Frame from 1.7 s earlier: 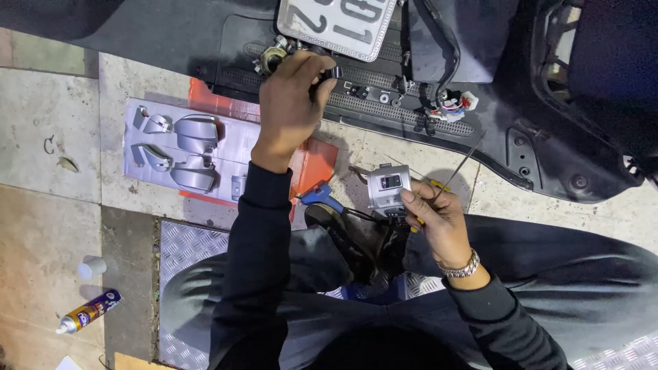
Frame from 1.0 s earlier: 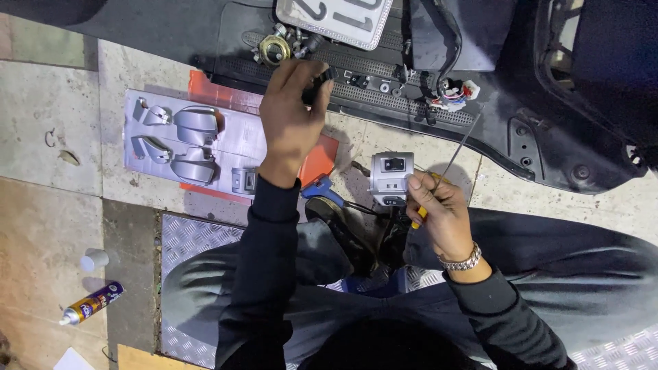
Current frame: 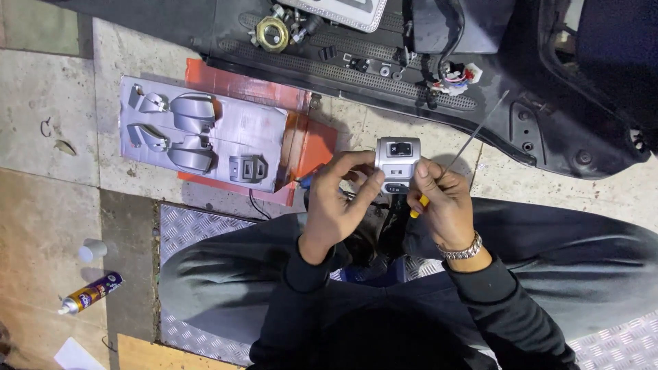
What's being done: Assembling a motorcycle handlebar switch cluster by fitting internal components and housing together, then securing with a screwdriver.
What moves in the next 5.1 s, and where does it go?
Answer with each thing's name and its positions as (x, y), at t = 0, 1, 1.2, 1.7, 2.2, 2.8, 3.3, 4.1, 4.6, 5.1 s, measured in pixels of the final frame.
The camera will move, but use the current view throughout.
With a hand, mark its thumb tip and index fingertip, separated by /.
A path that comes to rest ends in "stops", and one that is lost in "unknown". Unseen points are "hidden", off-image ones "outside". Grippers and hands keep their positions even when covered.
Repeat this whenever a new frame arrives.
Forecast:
silver switch housing: (397, 164) (393, 166) (382, 173) (387, 180) (387, 181) (391, 181) (394, 181) (388, 182) stops
yellow and red handled screwdriver: (444, 173) (438, 173) (422, 198) (429, 199) (431, 201) (432, 201) (428, 202) stops
black rocker switch cap: (400, 149) (395, 159) (381, 173) (380, 182) (381, 183) (387, 184) (387, 181) (383, 177) stops
left hand: (381, 177)/(377, 160) (375, 180)/(372, 166) (384, 177)/(368, 163) (389, 184)/(371, 174) (391, 187)/(371, 176) (389, 193)/(382, 169) (386, 188)/(385, 176) (363, 176)/(367, 165) (379, 179)/(376, 165) (370, 182)/(374, 169)
right hand: (420, 167)/(409, 163) (408, 175)/(401, 169) (388, 191)/(393, 177) (390, 197)/(400, 180) (390, 200)/(404, 184) (396, 198)/(406, 184) (392, 198)/(402, 186) (391, 191)/(400, 184) (388, 192)/(396, 189) (386, 191)/(394, 189)

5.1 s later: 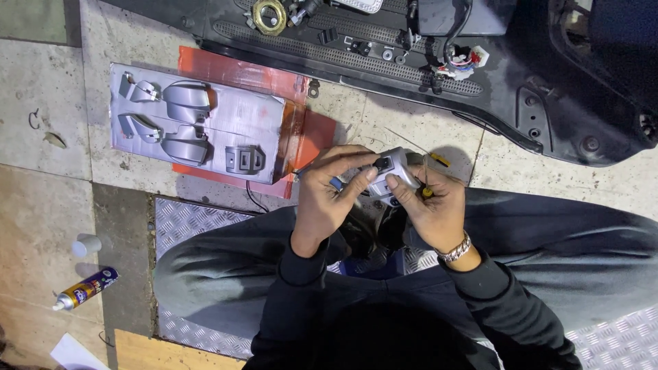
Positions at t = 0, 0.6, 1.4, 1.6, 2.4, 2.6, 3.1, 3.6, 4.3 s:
silver switch housing: (392, 174) (391, 179) (393, 190) (398, 195) (402, 182) (384, 179) (382, 186) stops
yellow and red handled screwdriver: (427, 188) (422, 188) (441, 199) (458, 213) (457, 204) (442, 168) (436, 169) (438, 170) (428, 176)
black rocker switch cap: (382, 164) (379, 168) (392, 201) (397, 206) (403, 194) (384, 165) stops
left hand: (373, 170)/(377, 157) (375, 171)/(374, 166) (390, 207)/(379, 167) (389, 209)/(384, 176) (392, 190)/(394, 169) (374, 168)/(372, 165) (379, 159)/(370, 184) (378, 165)/(370, 172) (381, 171)/(377, 162)
right hand: (388, 180)/(396, 178) (387, 182)/(394, 185) (402, 205)/(403, 184) (403, 209)/(406, 191) (414, 195)/(414, 186) (407, 176)/(398, 190) (406, 175)/(399, 199) (405, 168)/(403, 199) (395, 173)/(402, 204)

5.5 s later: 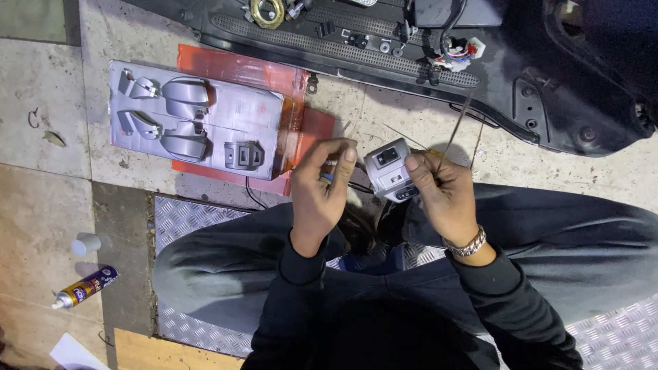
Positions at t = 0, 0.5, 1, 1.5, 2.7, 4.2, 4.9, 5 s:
silver switch housing: (391, 171) (386, 158) (388, 165) (387, 167) (399, 180) (356, 194) (329, 194) (329, 194)
yellow and red handled screwdriver: (442, 161) (432, 178) (432, 185) (432, 192) (462, 170) (406, 188) (398, 223) (397, 223)
black rocker switch cap: (387, 156) (385, 159) (382, 175) (384, 172) (388, 162) (345, 182) (321, 185) (321, 184)
left hand: (349, 151)/(356, 140) (374, 163)/(375, 144) (385, 179)/(368, 150) (383, 184)/(365, 154) (371, 166)/(375, 152) (316, 157)/(353, 160) (300, 167)/(334, 162) (301, 168)/(334, 164)
right hand: (411, 160)/(412, 190) (403, 173)/(399, 162) (396, 186)/(399, 165) (406, 184)/(400, 168) (419, 162)/(411, 181) (412, 198)/(395, 210) (428, 237)/(418, 211) (426, 235)/(417, 212)

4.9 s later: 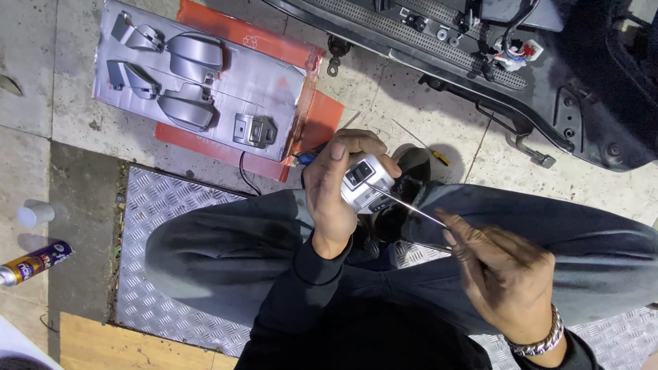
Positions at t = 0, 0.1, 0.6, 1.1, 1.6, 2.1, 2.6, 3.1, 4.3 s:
silver switch housing: (367, 185) (367, 185) (358, 180) (340, 169) (350, 174) (350, 175) (351, 173) (354, 178) (357, 182)
yellow and red handled screwdriver: (437, 221) (437, 221) (540, 230) (499, 130) (456, 25) stops
yellow handled flat screwdriver: (431, 151) (431, 151) (431, 151) (431, 151) (429, 150) (436, 180) (451, 239) (447, 243) (446, 241)
black rocker switch cap: (359, 174) (359, 174) (347, 167) (326, 155) (338, 159) (336, 154) (339, 159) (344, 165) (343, 167)
left hand: (339, 152)/(376, 151) (339, 153)/(376, 153) (323, 150)/(366, 144) (300, 133)/(342, 130) (316, 134)/(352, 139) (318, 130)/(347, 135) (316, 136)/(356, 137) (323, 142)/(356, 146) (324, 141)/(357, 148)
right hand: (453, 237)/(448, 210) (451, 235)/(447, 211) (514, 200)/(505, 167) (433, 20)/(417, 3) (429, 154)/(434, 150) (442, 157)/(445, 156) (456, 248)/(463, 256) (443, 247)/(450, 243) (441, 242)/(448, 243)

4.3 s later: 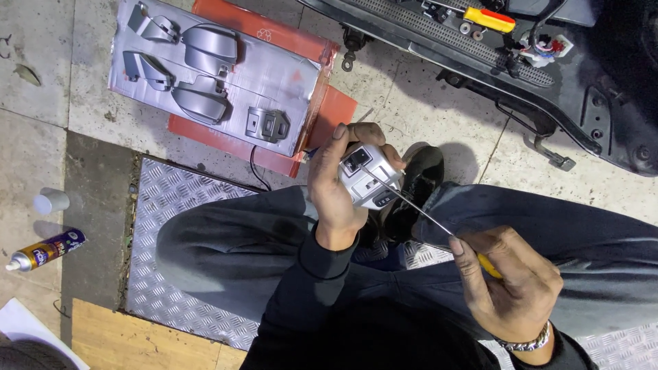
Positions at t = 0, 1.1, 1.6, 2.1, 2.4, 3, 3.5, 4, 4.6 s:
silver switch housing: (369, 177) (416, 176) (415, 182) (415, 182) (414, 185) (414, 186) (412, 182) (426, 167) (439, 136)
yellow handled flat screwdriver: (458, 241) (443, 188) (455, 196) (458, 198) (457, 198) (467, 196) (471, 199) (518, 168) (506, 154)
black rocker switch cap: (356, 161) (392, 172) (389, 182) hidden hidden hidden hidden hidden (395, 14)
left hand: (337, 134)/(371, 142) (398, 181)/(396, 159) (394, 191)/(393, 172) (399, 189)/(393, 171) (393, 191)/(390, 179) (392, 190)/(388, 179) (388, 184)/(392, 167) (381, 166)/(388, 150) (422, 5)/outside
right hand: (453, 241)/(460, 243) (393, 191)/(410, 166) (401, 205)/(410, 180) (403, 207)/(412, 182) (400, 207)/(408, 186) (399, 208)/(407, 188) (400, 206)/(406, 180) (433, 184)/(438, 164) (462, 148)/(457, 131)

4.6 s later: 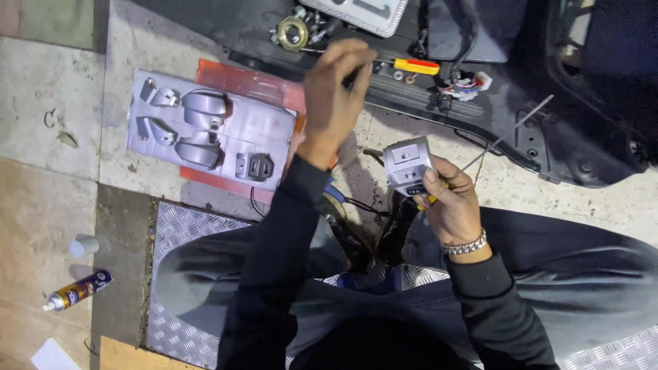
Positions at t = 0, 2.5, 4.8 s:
silver switch housing: (408, 166) outside outside
yellow handled flat screwdriver: (452, 177) outside (623, 67)
switch unit with black cable and red-white connectors: (465, 51) (465, 51) (222, 146)
left hand: (371, 66)/(375, 57) outside outside
right hand: (429, 175)/(424, 161) outside (573, 43)/(577, 26)

